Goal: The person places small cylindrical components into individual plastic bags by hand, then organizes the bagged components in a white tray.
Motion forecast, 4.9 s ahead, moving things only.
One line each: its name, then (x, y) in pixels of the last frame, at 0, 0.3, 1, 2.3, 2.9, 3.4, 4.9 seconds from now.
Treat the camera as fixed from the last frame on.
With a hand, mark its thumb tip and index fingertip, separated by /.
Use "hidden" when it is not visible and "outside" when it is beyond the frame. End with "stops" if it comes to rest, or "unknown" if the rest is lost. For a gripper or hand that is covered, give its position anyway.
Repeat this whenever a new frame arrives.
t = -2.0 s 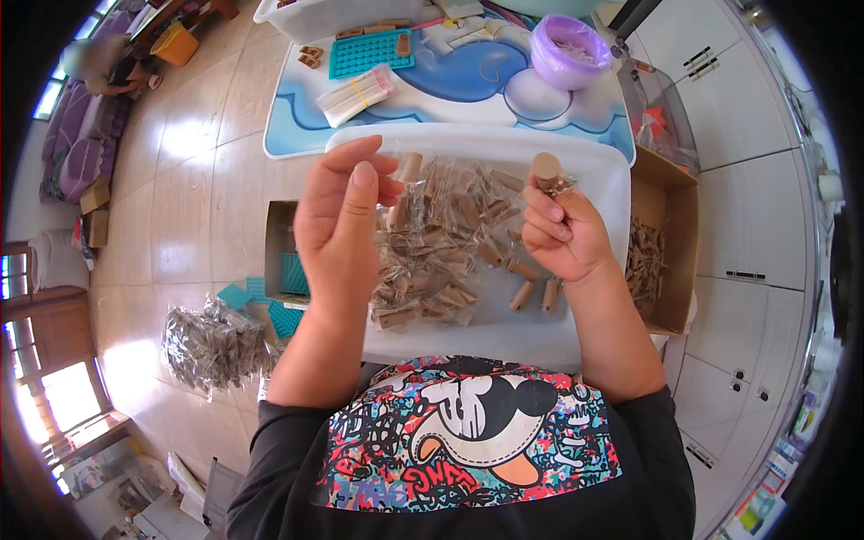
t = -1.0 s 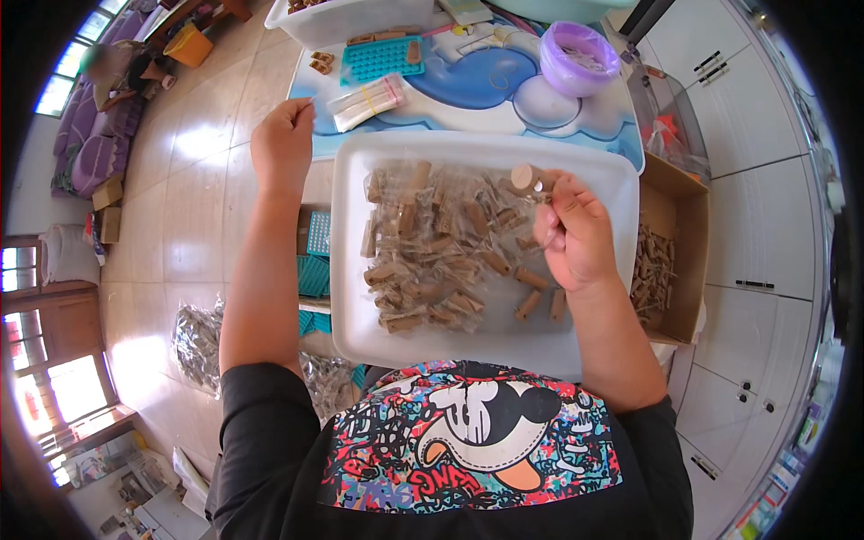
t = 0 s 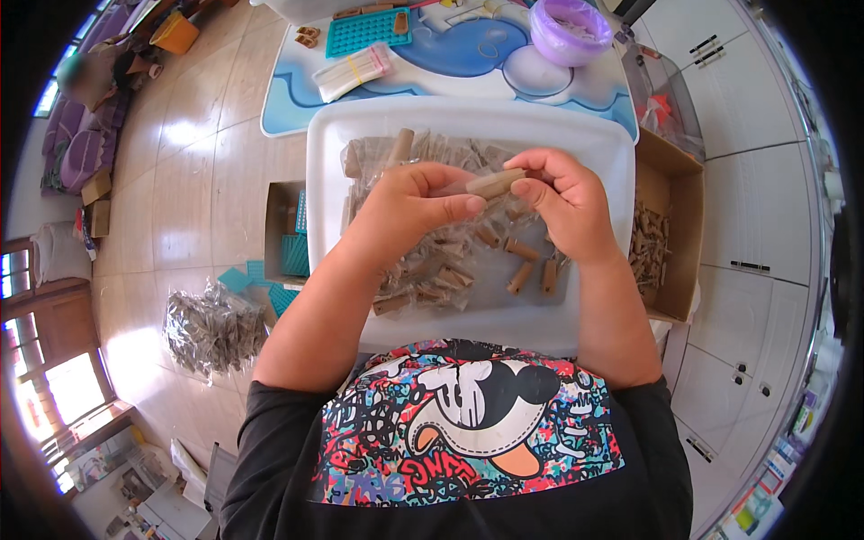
brown wooden cylinder: (494, 184) (487, 185) (472, 194) hidden (465, 208) (471, 212) hidden
small clear plastic bag: (462, 190) (478, 189) (473, 188) (492, 193) (476, 201) (482, 206) hidden
left hand: (481, 204)/(477, 190) (478, 196)/(483, 191) (479, 189)/(485, 183) (479, 193)/(490, 181) (455, 172)/(461, 160) (456, 176)/(463, 169) (513, 247)/(526, 235)
right hand: (515, 183)/(512, 166) (510, 186)/(506, 168) (498, 200)/(495, 187) (518, 182)/(530, 178) (592, 137)/(575, 138) (509, 175)/(504, 175) (606, 123)/(587, 125)

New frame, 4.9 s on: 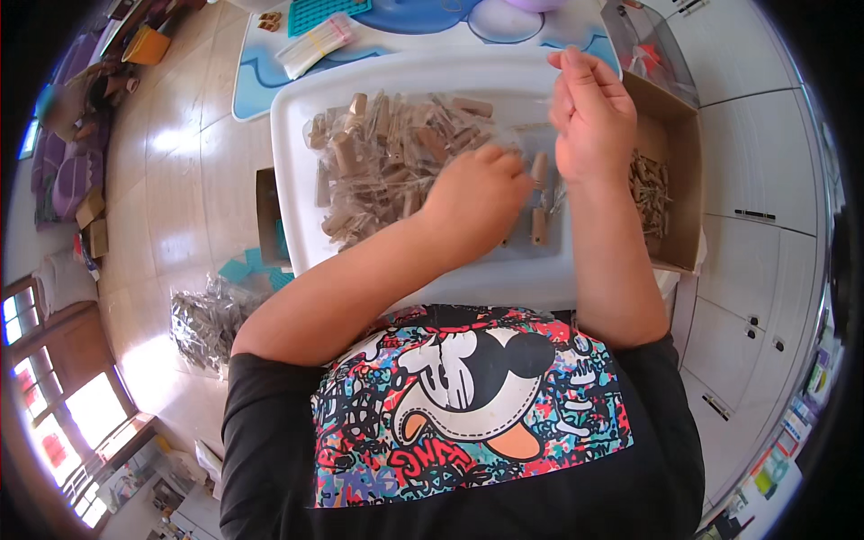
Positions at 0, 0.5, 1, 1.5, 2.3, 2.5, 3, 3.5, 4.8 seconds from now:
brown wooden cylinder: hidden (468, 137) (440, 120) (394, 103) (459, 125) (462, 125) (482, 99) (462, 106) (472, 135)
small packet of screws: hidden hidden (503, 64) (452, 168) (476, 119) (475, 116) (498, 95) (480, 100) (481, 122)
left hand: (501, 195)/(514, 181) (466, 165)/(468, 130) (446, 146)/(443, 114) (420, 111)/(415, 101) (451, 113)/(456, 127) (447, 109)/(457, 128) (308, 72)/(290, 53) (293, 61)/(285, 66) (444, 164)/(444, 147)
right hand: (581, 55)/(561, 60) (553, 65)/(535, 76) (505, 85)/(494, 99) (480, 153)/(482, 146) (475, 127)/(477, 122) (475, 128)/(480, 110) (507, 106)/(509, 94) (492, 112)/(496, 98) (492, 133)/(491, 113)

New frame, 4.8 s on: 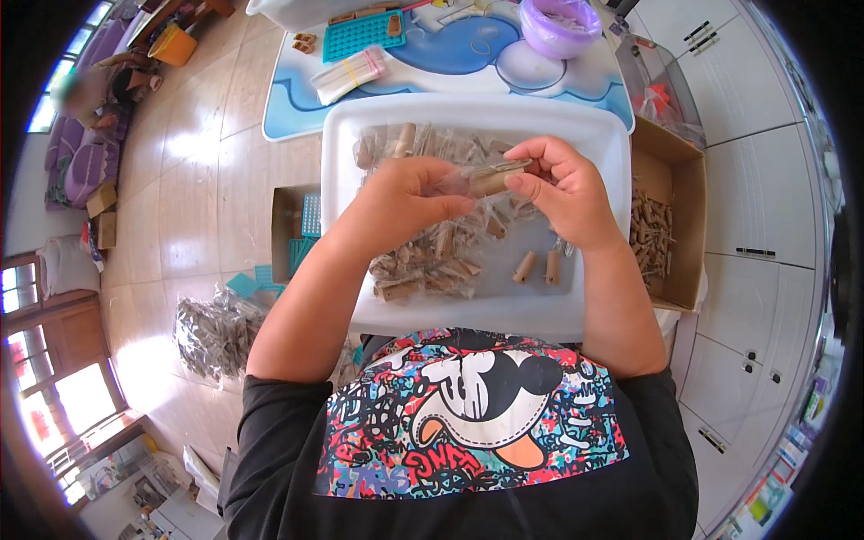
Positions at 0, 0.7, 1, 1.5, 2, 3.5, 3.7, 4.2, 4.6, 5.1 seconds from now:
brown wooden cylinder: (494, 182) (474, 193) (470, 195) (475, 200) (479, 205) (478, 198) (474, 200) (474, 199) (480, 192) (490, 180)
small clear plastic bag: (462, 184) (471, 187) (470, 177) (470, 187) (480, 197) (477, 189) (475, 191) (474, 194) (469, 186) (486, 173)
small packet of screws: (499, 167) (483, 182) hidden hidden hidden hidden hidden hidden (470, 179) (489, 158)
left hand: (463, 205)/(463, 188) (484, 197)/(490, 183) (482, 190)/(488, 177) (474, 178)/(481, 161) (477, 170)/(493, 163) (443, 160)/(450, 158) (451, 164)/(451, 163) (459, 176)/(454, 162) (448, 152)/(455, 139) (461, 162)/(465, 154)
right hand: (510, 179)/(509, 159) (490, 196)/(488, 176) (493, 194)/(489, 166) (482, 205)/(473, 166) (497, 170)/(500, 157) (505, 164)/(501, 165) (505, 164)/(500, 166) (495, 164)/(491, 174) (501, 163)/(497, 173) (513, 155)/(506, 163)

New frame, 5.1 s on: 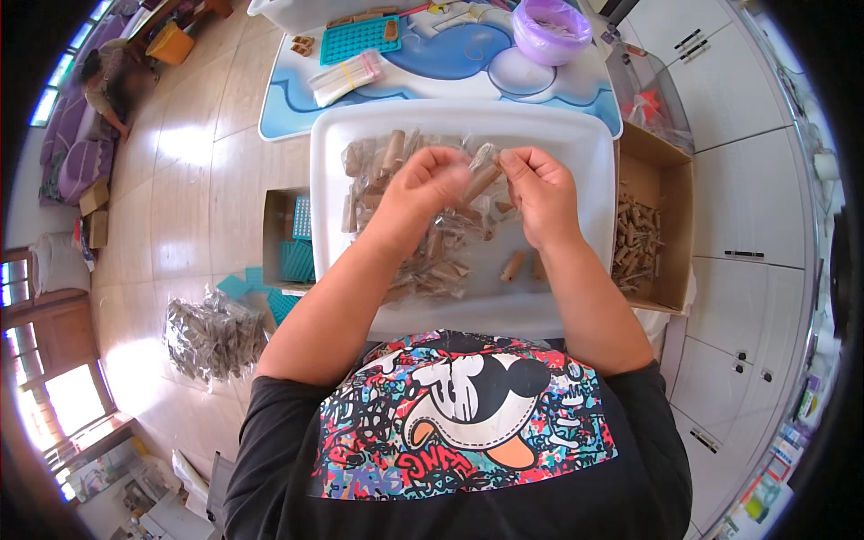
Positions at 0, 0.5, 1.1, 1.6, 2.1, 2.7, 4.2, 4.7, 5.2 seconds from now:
brown wooden cylinder: (481, 181) (466, 171) (480, 181) (502, 214) (506, 214) (508, 210) (485, 198) (474, 171) (471, 164)
small clear plastic bag: (477, 174) (470, 157) (484, 170) (504, 198) (505, 204) (510, 208) (467, 166) hidden hidden
left hand: (452, 163)/(456, 156) (452, 163)/(453, 157) (462, 171)/(457, 159) (485, 207)/(473, 176) (490, 224)/(490, 198) (502, 211)/(503, 192) (455, 141)/(461, 138) (468, 171)/(471, 154) (481, 174)/(475, 135)
right hand: (503, 156)/(497, 164) (744, 267)/(740, 263) (723, 375)/(740, 376) (510, 242)/(521, 197) (520, 222)/(517, 202) (529, 213)/(517, 200) (485, 191)/(488, 143) (494, 157)/(489, 151) (506, 153)/(499, 153)

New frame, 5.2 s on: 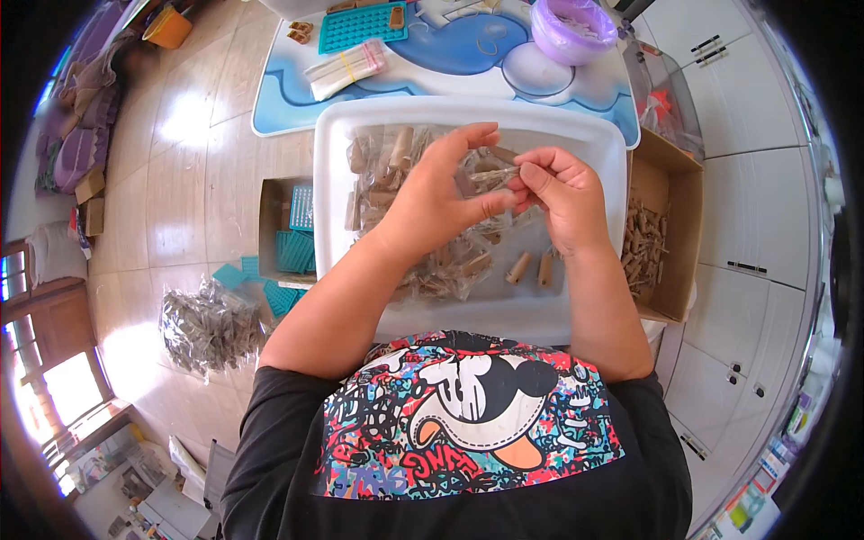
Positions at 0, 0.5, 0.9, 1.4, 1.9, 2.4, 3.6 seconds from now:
brown wooden cylinder: (487, 172) (484, 164) (489, 181) (501, 164) (491, 158) (505, 150) (495, 184)
small clear plastic bag: hidden hidden hidden hidden hidden (297, 84) (469, 205)
small packet of screws: (494, 175) (513, 161) (502, 169) hidden hidden hidden hidden
left hand: (498, 185)/(495, 141) (487, 173)/(486, 147) (487, 165)/(491, 158) (477, 180)/(473, 157) (329, 77)/(301, 78) (294, 86)/(292, 82) (480, 194)/(483, 190)
right hand: (526, 164)/(518, 162) (538, 161)/(542, 163) (506, 177)/(502, 166) (515, 169)/(516, 153) (508, 167)/(509, 151) (520, 163)/(523, 146) (511, 182)/(511, 170)

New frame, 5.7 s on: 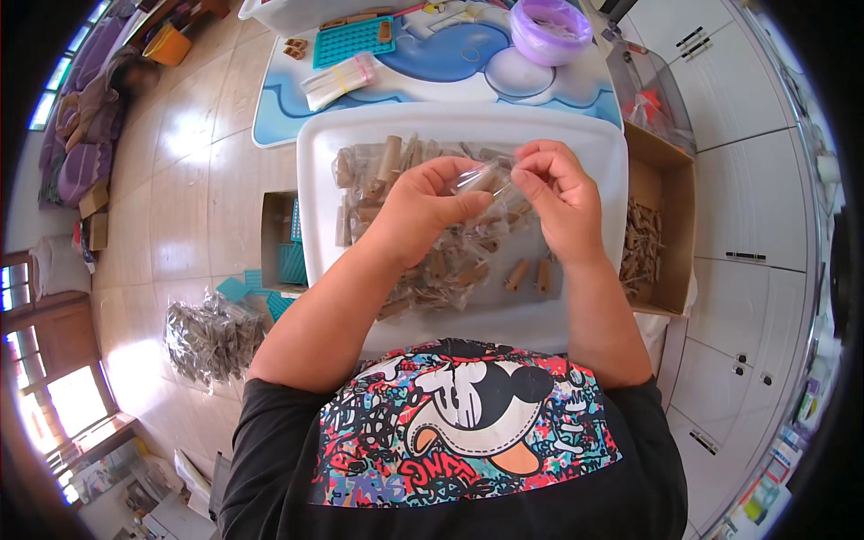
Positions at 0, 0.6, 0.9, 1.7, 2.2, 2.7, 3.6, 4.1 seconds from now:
brown wooden cylinder: (478, 182) (477, 180) (480, 185) (471, 185) (468, 201) (479, 206) (485, 211) (487, 212)
small clear plastic bag: (486, 189) (485, 183) (485, 185) (490, 175) (483, 191) (491, 200) stops
left hand: (487, 198)/(485, 171) (485, 197)/(485, 172) (489, 205)/(489, 178) (474, 175)/(480, 156) (469, 170)/(479, 168) (474, 174)/(483, 172) (471, 176)/(479, 172) (465, 176)/(477, 171)
right hand: (518, 177)/(519, 171) (516, 179)/(522, 173) (514, 180)/(520, 178) (500, 185)/(513, 143) (497, 189)/(516, 150) (512, 179)/(528, 140) (549, 158)/(539, 156) (520, 172)/(514, 172)

